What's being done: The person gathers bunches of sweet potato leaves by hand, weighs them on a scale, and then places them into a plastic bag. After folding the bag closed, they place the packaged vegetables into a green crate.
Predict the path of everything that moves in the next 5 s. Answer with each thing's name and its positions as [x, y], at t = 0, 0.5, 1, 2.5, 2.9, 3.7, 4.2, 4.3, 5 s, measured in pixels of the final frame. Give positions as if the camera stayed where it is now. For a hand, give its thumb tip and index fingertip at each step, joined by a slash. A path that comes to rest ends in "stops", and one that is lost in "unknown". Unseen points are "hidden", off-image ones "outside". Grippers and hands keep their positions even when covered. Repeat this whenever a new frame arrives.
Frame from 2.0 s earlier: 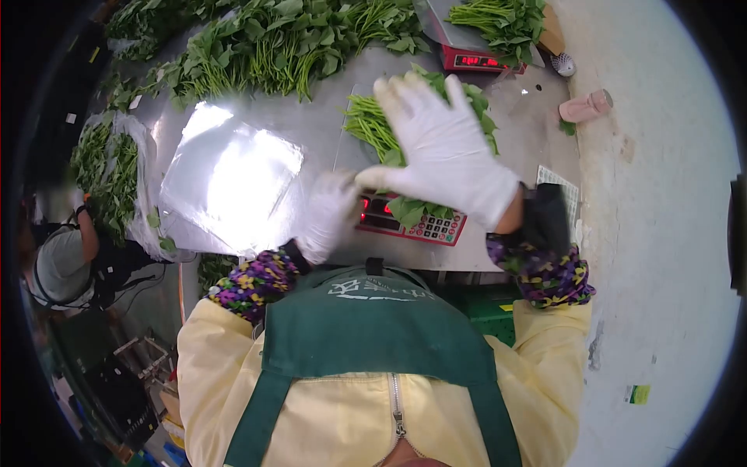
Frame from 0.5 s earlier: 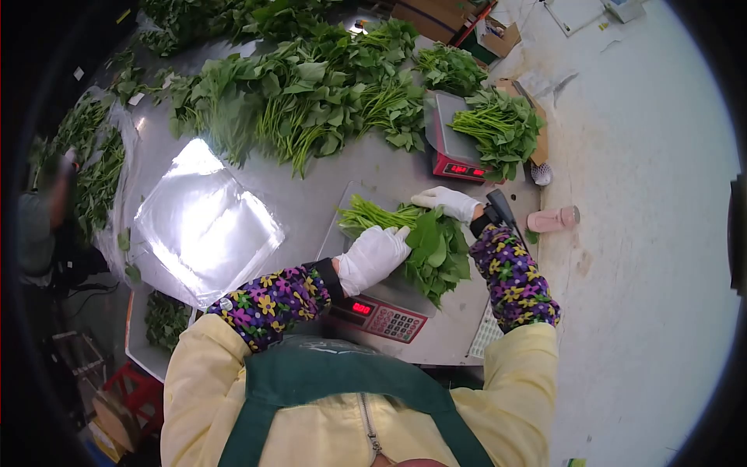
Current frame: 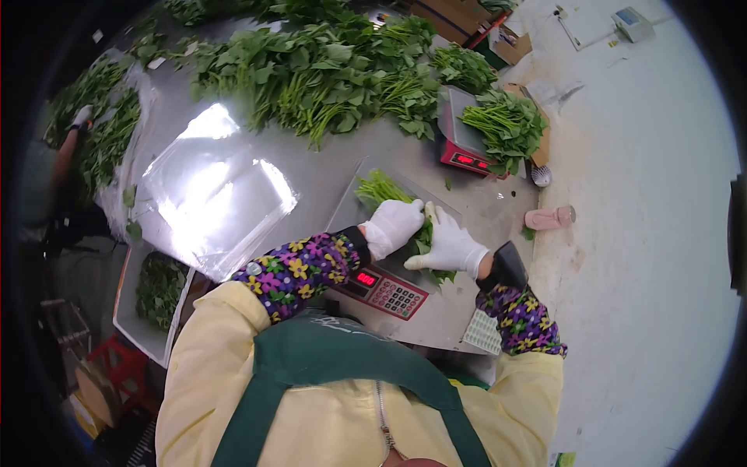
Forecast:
bunch of sweet potato leaves: [409, 222] [405, 219] [400, 221] [244, 247] [246, 240] [221, 203] [209, 182] [196, 184] [194, 187]
clear plastic sheet with white label: [403, 224] [397, 231] [383, 233] [245, 252] [246, 246] [235, 211] [259, 189] [236, 208] [226, 212]
clear plastic bag: [212, 193] [212, 190] [225, 185] [213, 190] [224, 196] [199, 193] [226, 180] [217, 190] [208, 190]
left hand: [410, 223]/[412, 218] [247, 224]/[244, 215] [244, 234]/[239, 231] [231, 242]/[227, 240] [212, 217]/[211, 213] [239, 272]/[236, 255] [199, 219]/[267, 226] [196, 213]/[269, 227] [173, 242]/[179, 212]
right hand: [410, 263]/[433, 202] [418, 253]/[435, 206] [410, 262]/[428, 221] [263, 284]/[261, 239] [263, 274]/[264, 230] [234, 237]/[250, 209] [192, 171]/[234, 152] [156, 200]/[201, 158] [224, 244]/[199, 230]

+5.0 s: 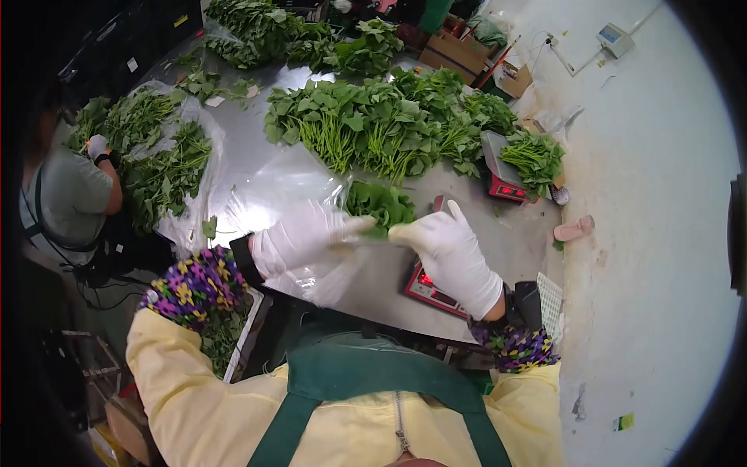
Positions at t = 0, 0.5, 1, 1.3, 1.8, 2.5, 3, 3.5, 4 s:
bunch of sweet potato leaves: [378, 207] [379, 170] [367, 206] [381, 196] [368, 162] [467, 208] [488, 262] [494, 253] [491, 252]
clear plastic sheet with white label: [383, 231] [398, 136] [396, 141] [475, 111] [485, 207] stops
clear plastic bag: [371, 212] [372, 182] [362, 214] [375, 203] [369, 159] [474, 194] [491, 262] stops
left hand: [348, 253]/[367, 225] [346, 135]/[347, 127] [348, 211]/[331, 147] [349, 182]/[355, 168] [323, 105]/[336, 107] [430, 105]/[433, 119] [532, 237]/[538, 215] [499, 280]/[514, 246] [500, 280]/[513, 245]
right hand: [421, 246]/[400, 237] [489, 114]/[488, 112] [509, 104]/[514, 100] [624, 121]/[620, 117] [526, 294]/[524, 276] [540, 217]/[546, 212] [503, 315]/[500, 314] [518, 291]/[514, 281] [513, 270]/[514, 263]

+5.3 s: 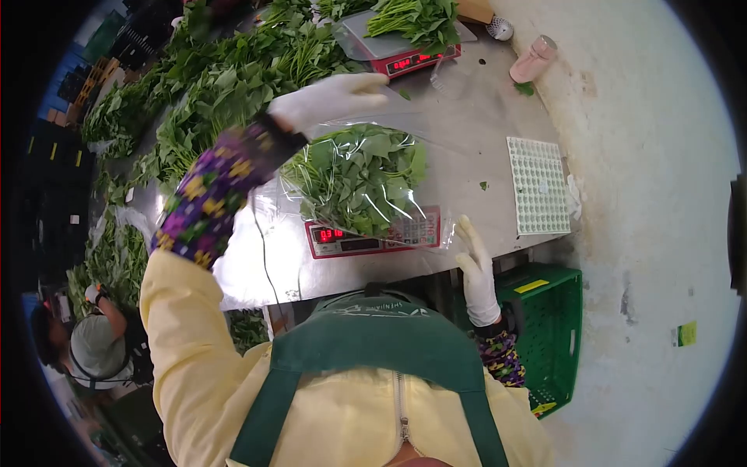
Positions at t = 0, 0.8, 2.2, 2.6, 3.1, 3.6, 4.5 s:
bunch of sweet potato leaves: [354, 179] [302, 185] [373, 179] [368, 178] stops
clear plastic bag: [362, 183] [310, 174] [374, 185] [369, 181] [366, 194] [364, 195] [370, 189]
left hand: [381, 106]/[382, 83] [240, 131]/[239, 105] [318, 280]/[323, 268] [331, 249]/[340, 247] [319, 254]/[336, 255] [313, 254]/[335, 257] [312, 251]/[341, 243]
right hand: [458, 254]/[463, 221] [394, 244]/[390, 238] [360, 202]/[356, 167] [361, 201]/[359, 161] [334, 274]/[332, 269] [309, 277]/[311, 270] [417, 260]/[386, 251]

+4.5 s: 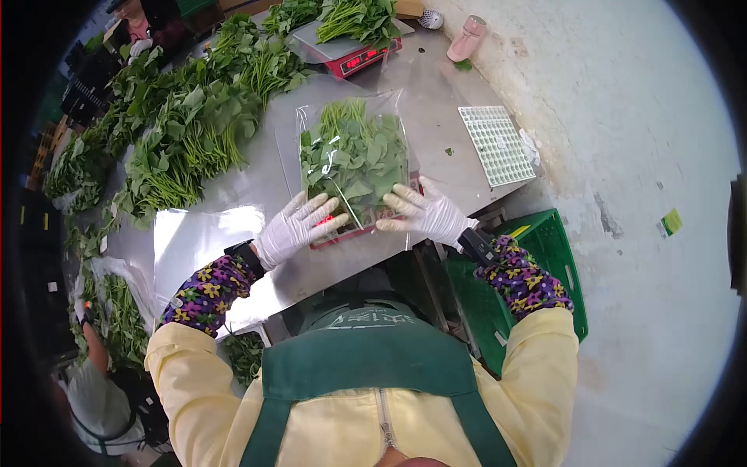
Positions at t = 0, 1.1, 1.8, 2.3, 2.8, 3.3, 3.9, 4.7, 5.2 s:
bunch of sweet potato leaves: [353, 158] [362, 149] [338, 98] [390, 185] [484, 216] [522, 257] [520, 253] [529, 264] hidden
clear plastic sheet with white label: [321, 99] [321, 99] [321, 99] [321, 99] [321, 99] [321, 99] [321, 99] [321, 99] [335, 143]
clear plastic bag: [355, 163] [360, 149] [336, 98] [387, 184] [482, 218] [520, 257] [519, 254] [529, 264] hidden
left hand: [313, 233]/[341, 215] [352, 196]/[354, 158] [274, 130]/[272, 118] [329, 222]/[334, 166] [460, 230]/[460, 223] [521, 247]/[513, 239] [507, 236]/[497, 231] [330, 255]/[322, 243] [196, 283]/[195, 271]
right hand: [414, 215]/[385, 212] [416, 177]/[407, 185] [373, 114]/[372, 86] [440, 112]/[432, 110] [523, 255]/[518, 233] [538, 267]/[539, 267] [517, 252]/[534, 243] [534, 199]/[545, 180] [334, 177]/[326, 153]

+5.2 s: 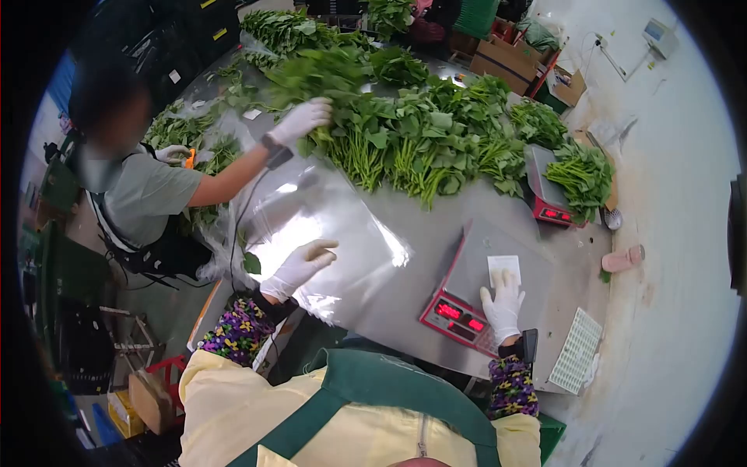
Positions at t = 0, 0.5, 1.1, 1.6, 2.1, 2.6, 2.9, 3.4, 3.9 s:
bunch of sweet potato leaves: hidden [345, 128] [345, 128] [337, 117] [339, 121] [334, 114] [336, 113] [332, 108] [329, 103]
left hand: [331, 257]/[336, 245] [326, 192]/[315, 171] [333, 155]/[320, 153] [315, 128]/[311, 133] [330, 142]/[326, 143] [334, 121]/[341, 121] [338, 126]/[342, 124] [341, 122]/[346, 122] [326, 115]/[334, 117]
right hand: [487, 293]/[498, 273] [404, 223]/[408, 206] [357, 182]/[358, 173] [348, 149]/[358, 135] [345, 140]/[356, 140] [355, 119]/[354, 124] [358, 124]/[358, 127] [351, 116]/[350, 120] [343, 145]/[342, 153]

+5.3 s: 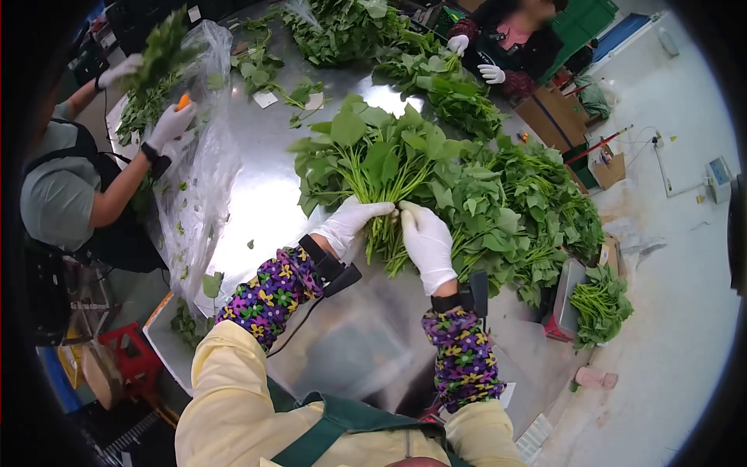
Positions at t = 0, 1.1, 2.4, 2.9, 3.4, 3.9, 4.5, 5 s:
bunch of sweet potato leaves: [376, 169] [508, 318] [480, 400] [488, 428] [489, 433] [497, 438] [525, 451] [545, 440]
left hand: [390, 206]/[395, 199] [456, 366]/[457, 339] [480, 322]/[486, 331] [532, 398]/[539, 384] [513, 391]/[522, 389] [525, 417]/[534, 398] [550, 448]/[570, 415] [492, 338]/[480, 324]
right hand: [408, 212]/[408, 205] [467, 328]/[482, 307] [493, 415]/[527, 393] [493, 404]/[520, 381] [494, 413]/[517, 384] [503, 427]/[530, 401] [543, 447]/[560, 430] [541, 428]/[563, 410]

